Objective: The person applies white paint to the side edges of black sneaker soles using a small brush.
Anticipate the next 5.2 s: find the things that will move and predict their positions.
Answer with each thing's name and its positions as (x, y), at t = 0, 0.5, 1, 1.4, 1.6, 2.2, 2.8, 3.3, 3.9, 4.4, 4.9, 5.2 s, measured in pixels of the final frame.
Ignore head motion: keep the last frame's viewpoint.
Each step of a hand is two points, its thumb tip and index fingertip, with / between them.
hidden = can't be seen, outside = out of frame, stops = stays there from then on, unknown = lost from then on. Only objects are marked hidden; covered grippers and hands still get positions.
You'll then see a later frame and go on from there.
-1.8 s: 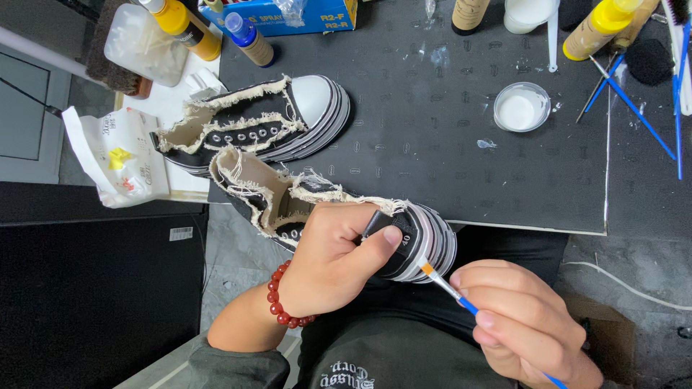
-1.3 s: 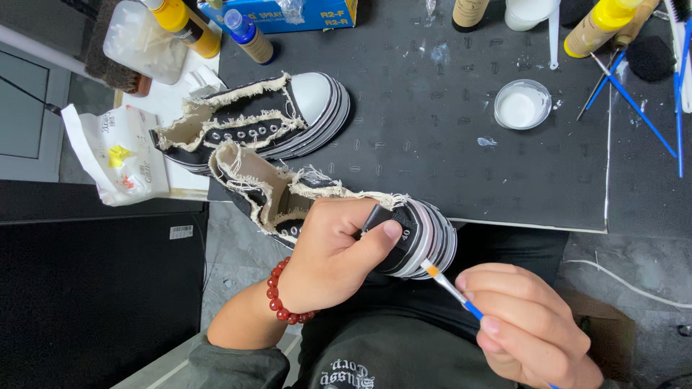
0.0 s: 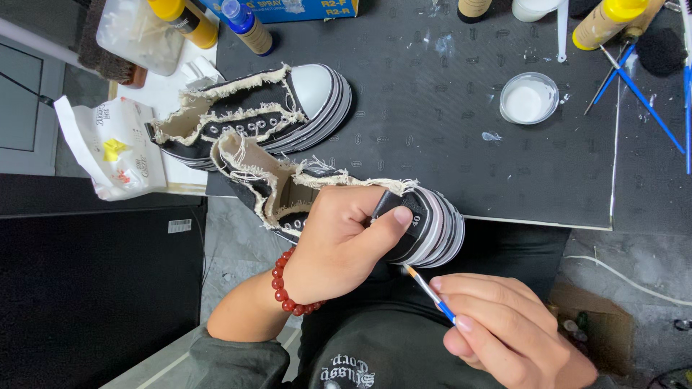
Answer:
black frayed sneaker with pinkish toe cap: (324, 199) (324, 202) (329, 206) (330, 212) (329, 213) (331, 215) (333, 214) (334, 212) (335, 211) (335, 211) (333, 206) (334, 204)
small blue-handled paintbrush: (471, 336) (488, 326) (506, 322) (529, 311) (564, 311) (563, 318) (545, 335) (535, 337) (523, 347) (521, 348) (510, 351) (492, 352)
left hand: (405, 211)/(393, 232) (406, 219)/(382, 240) (409, 225)/(377, 245) (407, 233)/(386, 253) (405, 238)/(383, 255) (403, 238)/(376, 258) (405, 236)/(388, 254) (406, 232)/(397, 250) (407, 229)/(402, 246) (407, 229)/(399, 247) (406, 223)/(404, 239) (406, 219)/(406, 237)
right hand: (443, 338)/(465, 314) (461, 332)/(485, 305) (479, 313)/(510, 297) (516, 307)/(528, 282) (543, 298)/(548, 275) (536, 311)/(536, 275) (518, 330)/(527, 300) (516, 334)/(530, 307) (492, 336)/(513, 312) (498, 339)/(516, 316) (488, 348)/(506, 324) (466, 349)/(487, 326)

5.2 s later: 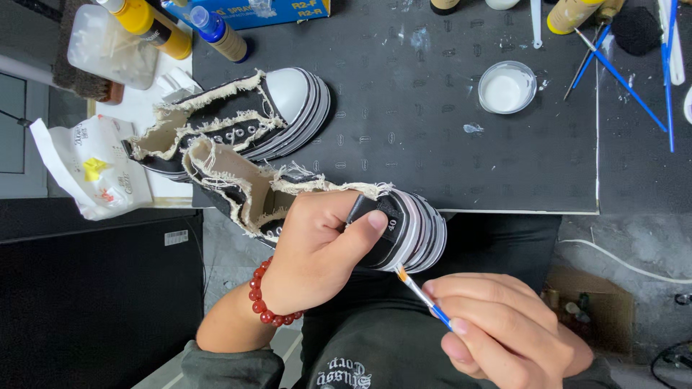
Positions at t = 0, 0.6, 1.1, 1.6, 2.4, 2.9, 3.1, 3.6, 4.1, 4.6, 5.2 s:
black frayed sneaker with pinkish toe cap: (306, 203) (303, 202) (303, 200) (302, 201) (306, 214) (309, 216) (309, 216) (307, 210) (307, 211) (309, 214) (314, 216)
small blue-handled paintbrush: (466, 343) (467, 336) (449, 342) (460, 337) (523, 314) (533, 297) (542, 291) (496, 318) (510, 300) (521, 298) (542, 278)
left hand: (379, 213)/(383, 231) (378, 213)/(381, 231) (380, 210)/(367, 233) (380, 213)/(366, 237) (378, 233)/(356, 256) (380, 237)/(365, 256) (378, 239)/(367, 257) (382, 231)/(361, 252) (381, 232)/(371, 253) (382, 237)/(372, 254) (385, 242)/(371, 260)
right hand: (441, 342)/(461, 317) (444, 336)/(465, 310) (423, 340)/(442, 317) (440, 332)/(461, 312) (504, 311)/(510, 285) (512, 299)/(509, 267) (538, 300)/(526, 262) (483, 329)/(480, 294) (502, 304)/(506, 272) (495, 295)/(497, 269) (523, 286)/(506, 258)

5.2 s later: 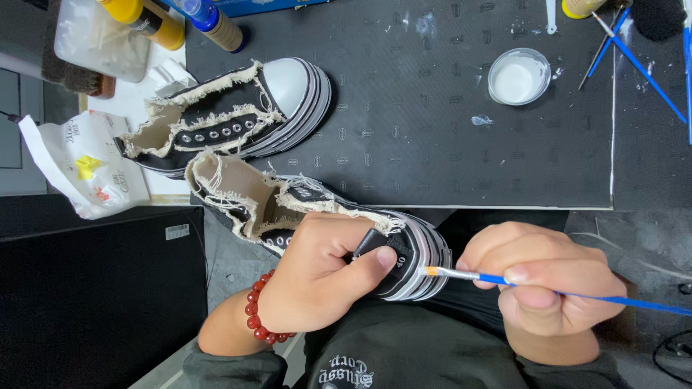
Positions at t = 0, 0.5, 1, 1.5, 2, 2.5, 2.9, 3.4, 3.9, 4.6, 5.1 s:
black frayed sneaker with pinkish toe cap: (313, 223) (314, 219) (324, 198) (320, 206) (389, 185) (389, 208) (406, 182) (382, 135) (366, 131) (351, 150) (357, 151)
small blue-handled paintbrush: (557, 291) (558, 281) (563, 311) (610, 283) (621, 317) (622, 52) (640, 37) (587, 54) (663, 62) (521, 260) (519, 256)
left hand: (388, 250)/(373, 267) (388, 246)/(382, 263) (413, 181)/(411, 202) (396, 249)/(374, 258) (417, 274)/(372, 261) (426, 297)/(407, 291) (418, 279)/(418, 262) (408, 237)/(401, 223) (389, 220)/(381, 215) (371, 228)/(366, 226) (369, 235)/(362, 233)
right hand: (538, 300)/(517, 266) (551, 291)/(525, 261) (548, 309)/(555, 273) (628, 293)/(587, 281) (623, 327)/(584, 300) (575, 49)/(581, 54) (584, 37)/(587, 47) (542, 60)/(550, 64) (609, 52)/(605, 68) (518, 261)/(498, 246) (511, 254)/(505, 236)

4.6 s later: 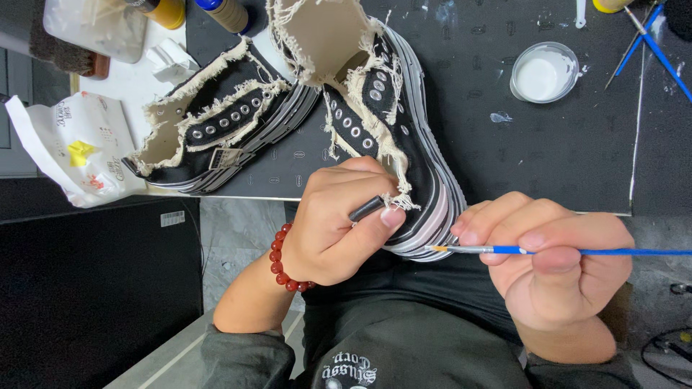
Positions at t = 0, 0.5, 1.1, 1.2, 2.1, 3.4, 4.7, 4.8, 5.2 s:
black frayed sneaker with pinkish toe cap: (376, 130) (383, 131) (383, 133) (383, 133) (384, 135) (389, 135) (395, 133) stops
small blue-handled paintbrush: (562, 251) (561, 246) (554, 270) (553, 261) (546, 274) (559, 286) (575, 268) (580, 263) (577, 283)
left hand: (396, 214)/(390, 212) (394, 222)/(385, 219) (395, 223)/(386, 221) (395, 222)/(386, 220) (400, 222)/(391, 220) (399, 228)/(390, 226) (394, 231)/(380, 228) stops
right hand: (559, 251)/(535, 235) (554, 243)/(543, 225) (546, 273)/(526, 245) (556, 264)/(542, 238) (541, 276)/(535, 245) (562, 293)/(537, 257) (548, 266)/(525, 248) (557, 254)/(532, 238) (552, 281)/(529, 254)

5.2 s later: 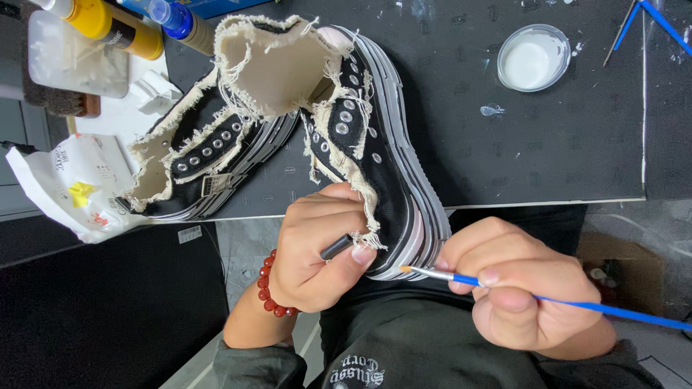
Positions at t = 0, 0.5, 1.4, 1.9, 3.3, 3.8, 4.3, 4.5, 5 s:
black frayed sneaker with pinkish toe cap: (358, 148) (357, 148) (358, 149) (355, 154) (364, 160) (355, 159) (346, 156) stops
small blue-handled paintbrush: (546, 298) (575, 230) (564, 199) (555, 189) (654, 42) (540, 256) (530, 254) (529, 263) (534, 259)
left hand: (369, 252)/(356, 244) (363, 249)/(351, 247) (356, 261)/(336, 252) (355, 263)/(354, 266) (360, 276)/(349, 264) (350, 277)/(339, 265) (347, 270)/(332, 260) (343, 270)/(330, 261) (343, 273)/(327, 266)
right hand: (518, 299)/(499, 267) (544, 223)/(519, 212) (520, 205)/(498, 206) (546, 192)/(517, 191) (630, 47)/(620, 60) (540, 262)/(515, 244) (530, 257)/(513, 233) (530, 271)/(508, 246) (519, 262)/(491, 244)

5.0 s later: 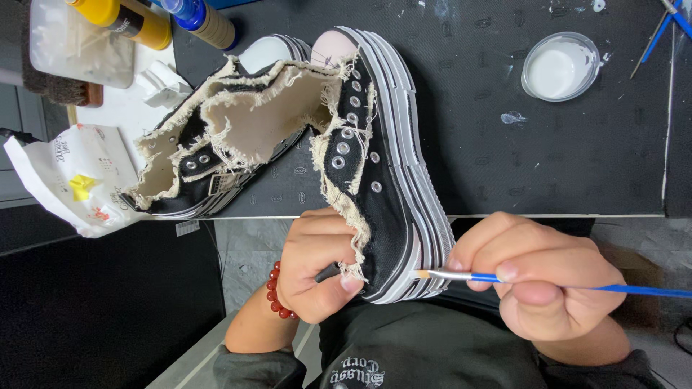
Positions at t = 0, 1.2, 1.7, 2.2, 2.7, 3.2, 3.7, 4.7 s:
black frayed sneaker with pinkish toe cap: (362, 164) (364, 169) (368, 169) (367, 171) (367, 174) (367, 176) stops
small blue-handled paintbrush: (557, 283) (561, 228) (566, 240) (562, 246) (564, 233) (556, 222) (550, 231) (547, 241)
left hand: (353, 280)/(337, 272) (351, 291)/(341, 277) (358, 287)/(350, 280) (361, 290)/(348, 282) (358, 293)/(350, 286) (354, 298)/(341, 288) (349, 302)/(340, 290) (349, 302)/(342, 292)
right hand: (542, 287)/(510, 262) (544, 228)/(517, 222) (546, 239)/(521, 234) (535, 246)/(515, 239) (538, 232)/(520, 229) (528, 218)/(512, 221) (525, 228)/(509, 225) (518, 234)/(501, 236)

